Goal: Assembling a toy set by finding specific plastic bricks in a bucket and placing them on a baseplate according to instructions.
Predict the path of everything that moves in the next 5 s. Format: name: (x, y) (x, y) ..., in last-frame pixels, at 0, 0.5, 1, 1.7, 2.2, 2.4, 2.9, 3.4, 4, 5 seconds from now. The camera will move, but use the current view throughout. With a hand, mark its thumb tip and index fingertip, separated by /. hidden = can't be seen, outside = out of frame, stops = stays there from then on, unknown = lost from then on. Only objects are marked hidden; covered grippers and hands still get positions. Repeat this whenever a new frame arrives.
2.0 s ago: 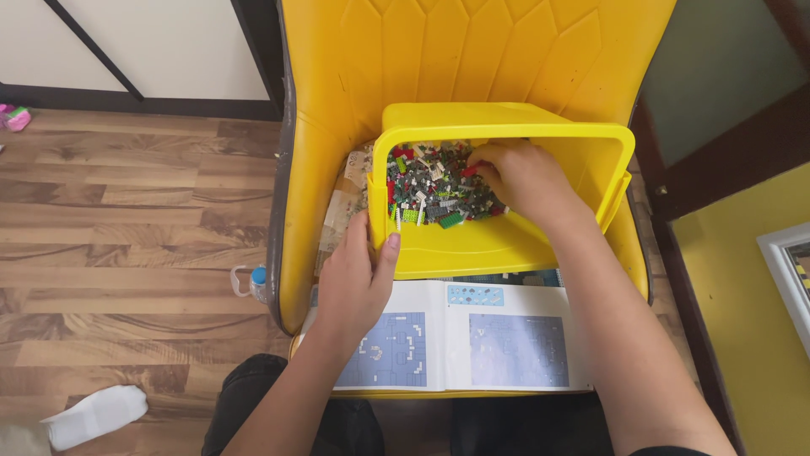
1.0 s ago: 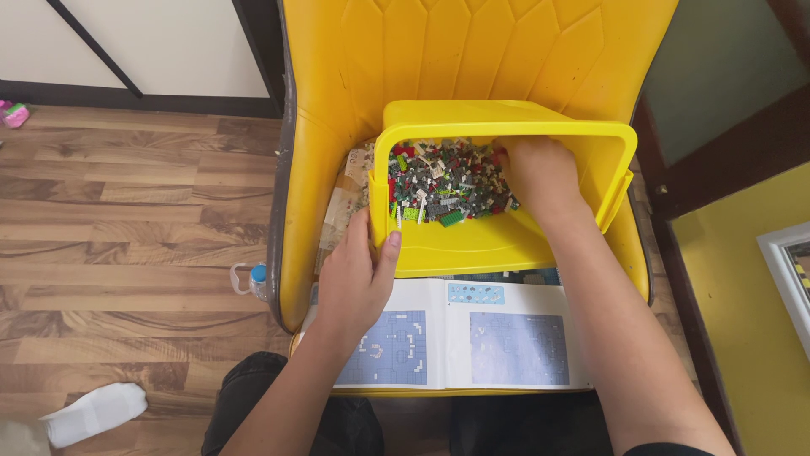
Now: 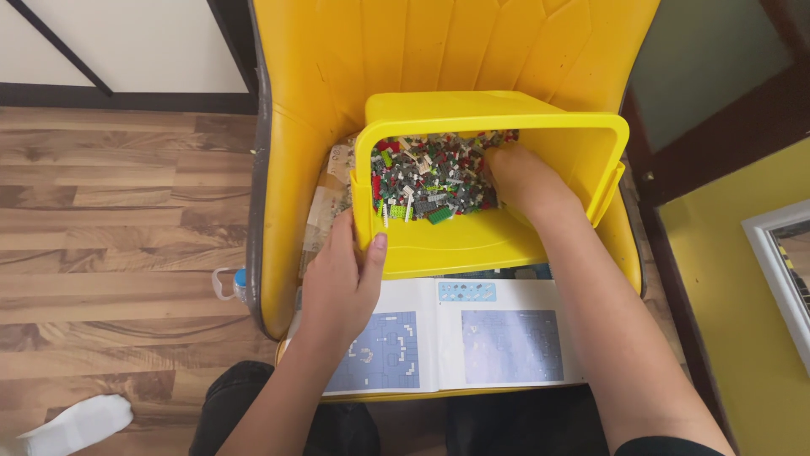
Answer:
right hand: (499, 180)/(493, 180) (488, 161)/(480, 161) (478, 184)/(456, 170) (480, 205)/(472, 195) (471, 152)/(467, 144) (470, 153)/(452, 134) (494, 202)/(488, 196) (474, 154)/(472, 140) (504, 181)/(490, 179) (468, 156)/(469, 138)

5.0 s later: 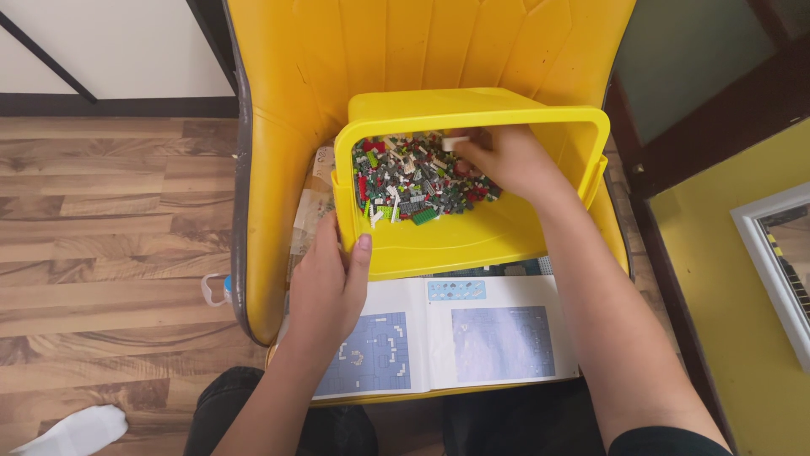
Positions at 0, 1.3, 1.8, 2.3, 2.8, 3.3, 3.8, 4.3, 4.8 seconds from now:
white rectangular plate piece: (454, 143) (366, 186) stops
right hand: (453, 154)/(453, 136) (495, 172)/(491, 176) (504, 167)/(499, 177) (464, 173)/(461, 170) (479, 217)/(477, 200) (476, 182)/(481, 185) (456, 179)/(438, 153) (490, 176)/(478, 184) (484, 180)/(487, 182)

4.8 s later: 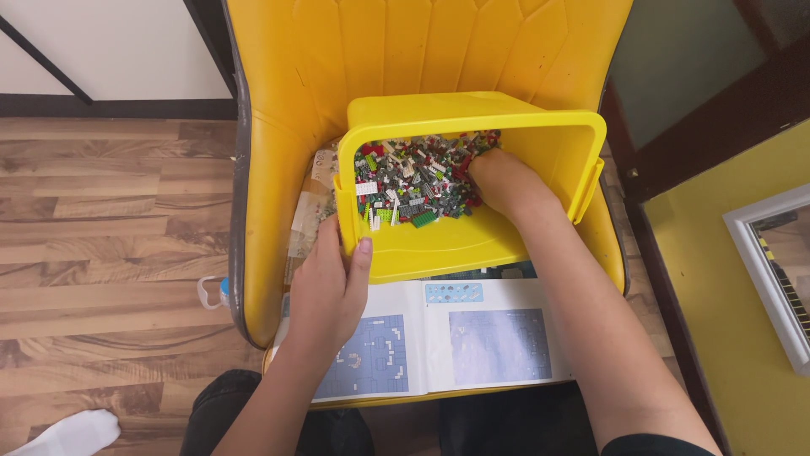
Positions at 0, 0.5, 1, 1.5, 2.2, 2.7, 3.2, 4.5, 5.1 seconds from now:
tiny white brick: hidden hidden hidden (468, 224) (504, 264) (526, 270) (508, 249) hidden hidden
left hand: (373, 244)/(352, 222) (374, 244)/(353, 222) (372, 242)/(353, 222) (372, 243)/(357, 223) (372, 234)/(361, 214) (370, 234)/(363, 217) (367, 231)/(360, 213) (349, 216)/(349, 201) (352, 224)/(355, 218)
right hand: (482, 184)/(485, 186) (476, 187)/(478, 186) (469, 176)/(472, 185) (469, 208)/(480, 245) (504, 271)/(498, 274) (525, 286)/(513, 273) (504, 257)/(499, 250) (486, 260)/(485, 251) (479, 179)/(475, 178)

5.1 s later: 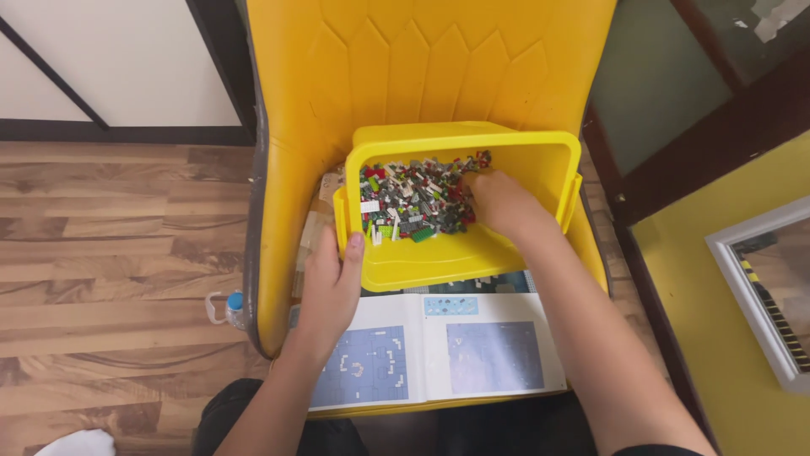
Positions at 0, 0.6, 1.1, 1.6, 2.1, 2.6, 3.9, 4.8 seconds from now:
right hand: (474, 200)/(470, 199) (462, 202)/(456, 200) (470, 177)/(460, 173) (477, 191)/(462, 195) (468, 192)/(461, 192) (460, 179)/(458, 175) (480, 290)/(487, 282) (442, 204)/(426, 171)

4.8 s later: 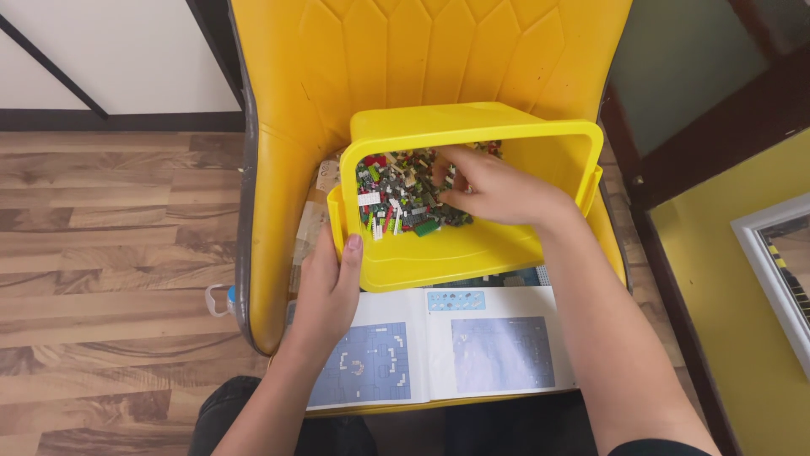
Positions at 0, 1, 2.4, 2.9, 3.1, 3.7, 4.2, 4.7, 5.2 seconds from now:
yellow plastic bucket: (466, 198) (465, 198) (463, 197) (462, 193) (462, 191) (458, 166) stops
left hand: (360, 241)/(361, 226) (358, 237)/(357, 223) (352, 238)/(351, 224) (354, 241)/(351, 222) (358, 241)/(352, 219) (367, 244)/(352, 203) stops
right hand: (448, 195)/(430, 160) (449, 160)/(453, 157) (463, 183)/(462, 184) (464, 176)/(455, 172) (462, 167)/(456, 162) (478, 247)/(485, 259) (488, 274)/(481, 260) (480, 272)/(470, 260) (473, 270)/(464, 265)

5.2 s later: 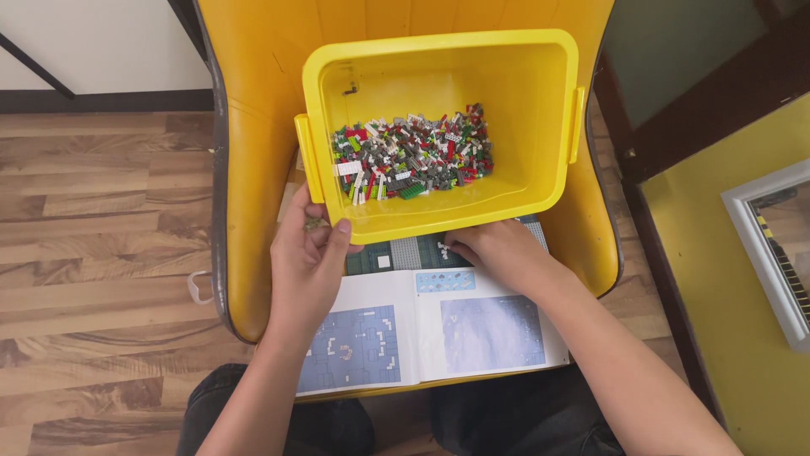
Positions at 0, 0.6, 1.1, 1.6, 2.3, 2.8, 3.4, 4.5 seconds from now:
right hand: (458, 247)/(449, 242) (465, 242)/(451, 233) (460, 246)/(449, 239) (461, 248)/(447, 247) (477, 229)/(461, 209) (477, 243)/(467, 233) (468, 228)/(452, 208) (451, 251)/(443, 245)

